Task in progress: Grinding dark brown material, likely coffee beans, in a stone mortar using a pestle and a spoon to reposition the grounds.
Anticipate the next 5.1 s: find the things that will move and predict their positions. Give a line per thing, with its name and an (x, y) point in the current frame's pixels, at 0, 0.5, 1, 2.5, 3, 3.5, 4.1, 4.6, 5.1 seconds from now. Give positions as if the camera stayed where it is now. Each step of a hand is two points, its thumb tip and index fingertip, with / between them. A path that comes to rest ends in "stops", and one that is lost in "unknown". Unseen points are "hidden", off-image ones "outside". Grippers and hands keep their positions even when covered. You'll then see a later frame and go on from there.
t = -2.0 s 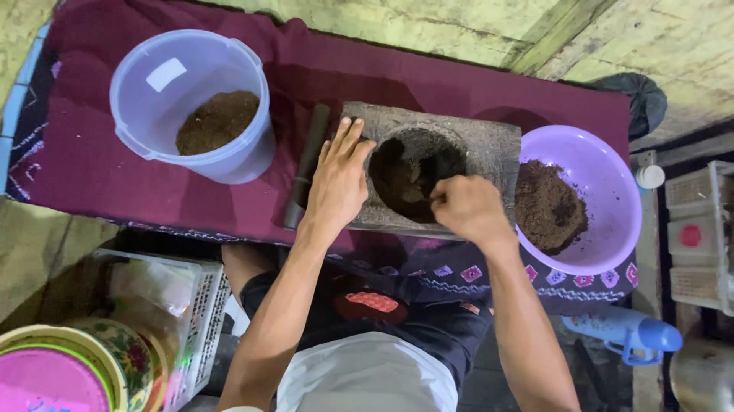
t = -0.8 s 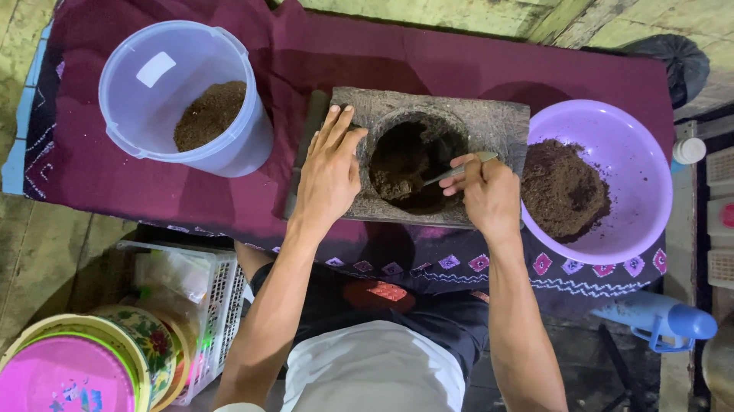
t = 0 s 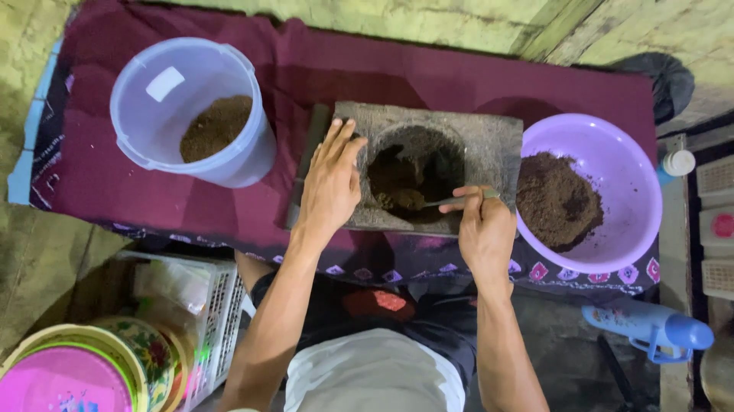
metal spoon: (440, 203) (448, 192) (467, 186) (256, 85) (241, 121) (439, 157) (443, 198) (441, 201) (451, 189)
left hand: (348, 168)/(363, 142) (356, 156)/(364, 131) (339, 155)/(368, 135) (133, 86)/(138, 67) (184, 101)/(170, 84) (266, 170)/(229, 132) (357, 166)/(354, 126) (355, 162)/(358, 124) (366, 169)/(364, 126)
right hand: (480, 196)/(449, 201) (488, 182)/(460, 191) (521, 178)/(485, 186) (290, 93)/(266, 76) (252, 129)/(246, 118) (473, 164)/(456, 157) (465, 202)/(452, 201) (460, 200)/(448, 199) (466, 194)/(458, 192)

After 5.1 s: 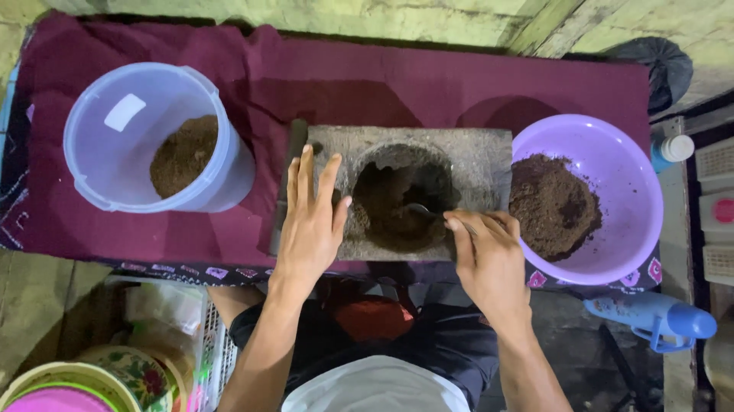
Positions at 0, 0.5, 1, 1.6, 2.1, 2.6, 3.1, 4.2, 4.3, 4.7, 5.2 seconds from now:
metal spoon: (436, 215) (437, 212) (444, 207) (439, 196) (430, 205) (416, 197) (425, 206) (422, 218) (423, 214) stops
left hand: (345, 198)/(338, 154) (349, 194)/(340, 155) (346, 199)/(342, 162) (344, 204)/(344, 167) (326, 200)/(336, 166) (325, 203)/(337, 171) (324, 203)/(337, 171) (323, 201)/(336, 172) (323, 200)/(336, 172) (324, 195)/(334, 170) (326, 189)/(334, 165)
right hand: (451, 220)/(443, 217) (457, 222)/(449, 220) (458, 204)/(455, 207) (448, 184)/(448, 192) (435, 201)/(438, 203) (424, 208)/(419, 207) (441, 205)/(432, 208) (442, 197)/(443, 243) (448, 192)/(442, 241) (444, 193)/(440, 234) (448, 191)/(430, 216)

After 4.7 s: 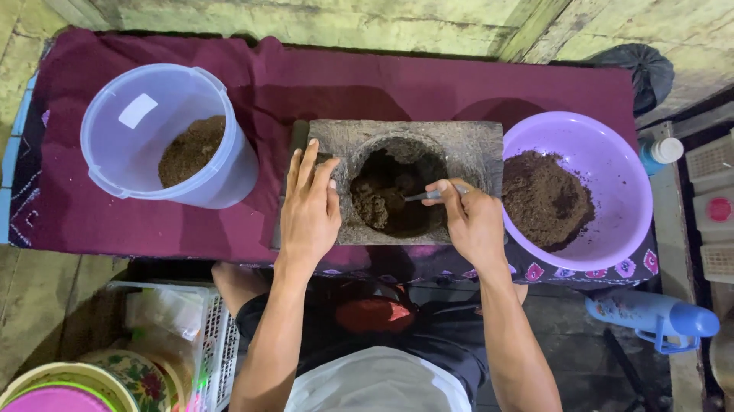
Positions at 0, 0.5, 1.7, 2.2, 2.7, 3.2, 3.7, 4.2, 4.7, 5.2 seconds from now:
metal spoon: (422, 196) (417, 198) (419, 197) (427, 190) (460, 169) (473, 152) (348, 119) (197, 131) (373, 127) (421, 175)
left hand: (327, 185)/(337, 162) (329, 181)/(337, 158) (332, 182)/(339, 158) (340, 182)/(327, 147) (343, 132)/(371, 122) (361, 123)/(404, 111) (231, 121)/(267, 97) (189, 120)/(180, 131) (146, 123)/(146, 125) (322, 165)/(315, 130)
right hand: (440, 180)/(437, 220) (444, 180)/(427, 205) (447, 179)/(423, 192) (465, 172)/(437, 180) (520, 146)/(488, 157) (537, 123)/(501, 138) (396, 77)/(372, 97) (217, 123)/(207, 129) (418, 132)/(398, 131) (432, 183)/(422, 176)

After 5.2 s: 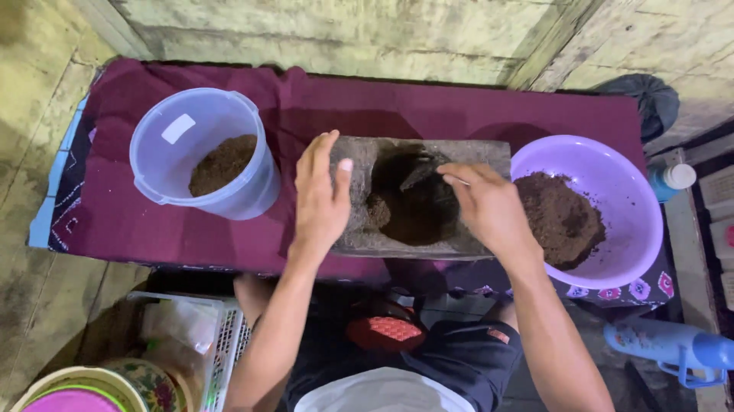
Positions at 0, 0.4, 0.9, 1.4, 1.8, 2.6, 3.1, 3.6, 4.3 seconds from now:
metal spoon: (436, 173) (431, 172) (411, 170) (414, 174) (420, 174) (419, 174) (400, 197) (405, 212) (405, 206)
left hand: (344, 161)/(338, 130) (354, 166)/(344, 139) (344, 172)/(351, 145) (344, 174)/(341, 134) stops
right hand: (447, 180)/(437, 173) (447, 179)/(435, 170) (422, 190)/(408, 188) (421, 183)/(411, 178) (432, 176)/(414, 173) (441, 173)/(418, 177) (420, 189)/(400, 194) (419, 205)/(401, 210) (426, 195)/(409, 201)

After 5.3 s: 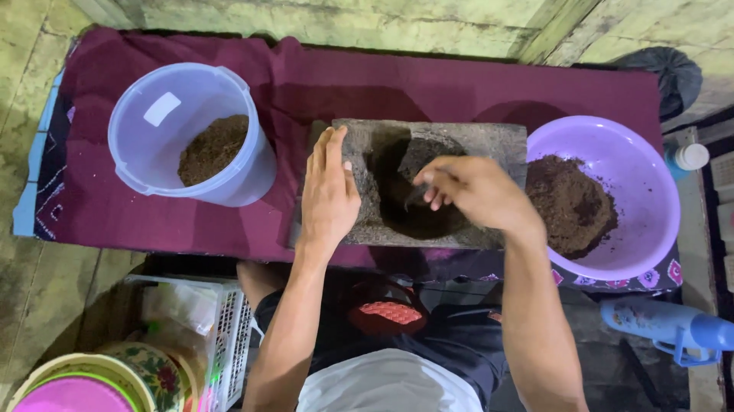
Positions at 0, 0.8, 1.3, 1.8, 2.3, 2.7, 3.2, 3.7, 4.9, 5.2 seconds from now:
metal spoon: (417, 192) (401, 177) (392, 184) (424, 175) (413, 178) (413, 177) (435, 156) (436, 178) (454, 205) (460, 205)
right hand: (433, 176)/(422, 186) (413, 160)/(400, 165) (405, 169)/(387, 173) (433, 176)/(417, 173) (421, 170)/(402, 172) (421, 167)/(406, 173) (443, 144)/(434, 145) (444, 173)/(439, 174) (476, 186)/(466, 203) (481, 184)/(467, 202)

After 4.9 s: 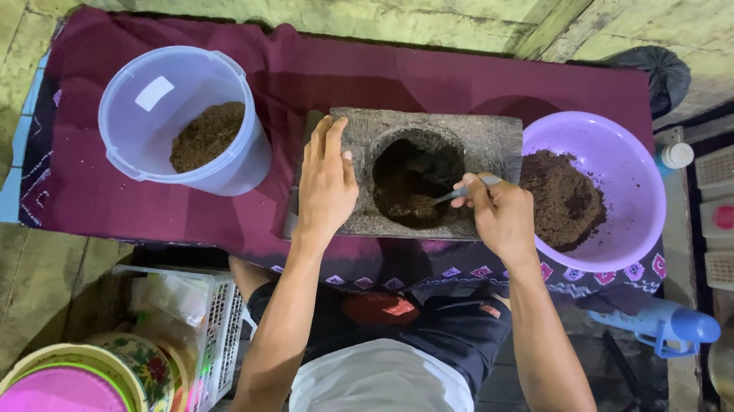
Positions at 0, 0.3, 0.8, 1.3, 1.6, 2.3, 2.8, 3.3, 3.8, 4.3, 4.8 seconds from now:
metal spoon: (447, 197) (453, 197) (459, 189) (492, 170) (504, 157) (412, 127) (217, 105) (233, 127) (237, 170) (215, 169) (225, 175)
translucent blue plastic bucket: (185, 120) (185, 120) (185, 120) (185, 120) (185, 120) (185, 120) (185, 120) (185, 120) (206, 165) (213, 171) (220, 172)
left hand: (344, 157)/(346, 118) (343, 158)/(344, 118) (374, 186)/(351, 146) (382, 177)/(371, 142) (387, 133)/(413, 116) (303, 109)/(345, 98) (157, 104)/(153, 96) (158, 140)/(94, 137) (152, 194)/(119, 170) (162, 194)/(135, 174) (168, 193)/(142, 171)
right hand: (469, 177)/(458, 195) (474, 176)/(460, 193) (495, 169)/(471, 182) (544, 146)/(512, 166) (559, 132)/(523, 150) (450, 90)/(426, 120) (233, 97)/(223, 100) (253, 131)/(242, 132) (264, 167)/(246, 172) (228, 157)/(221, 159) (227, 167)/(237, 174)

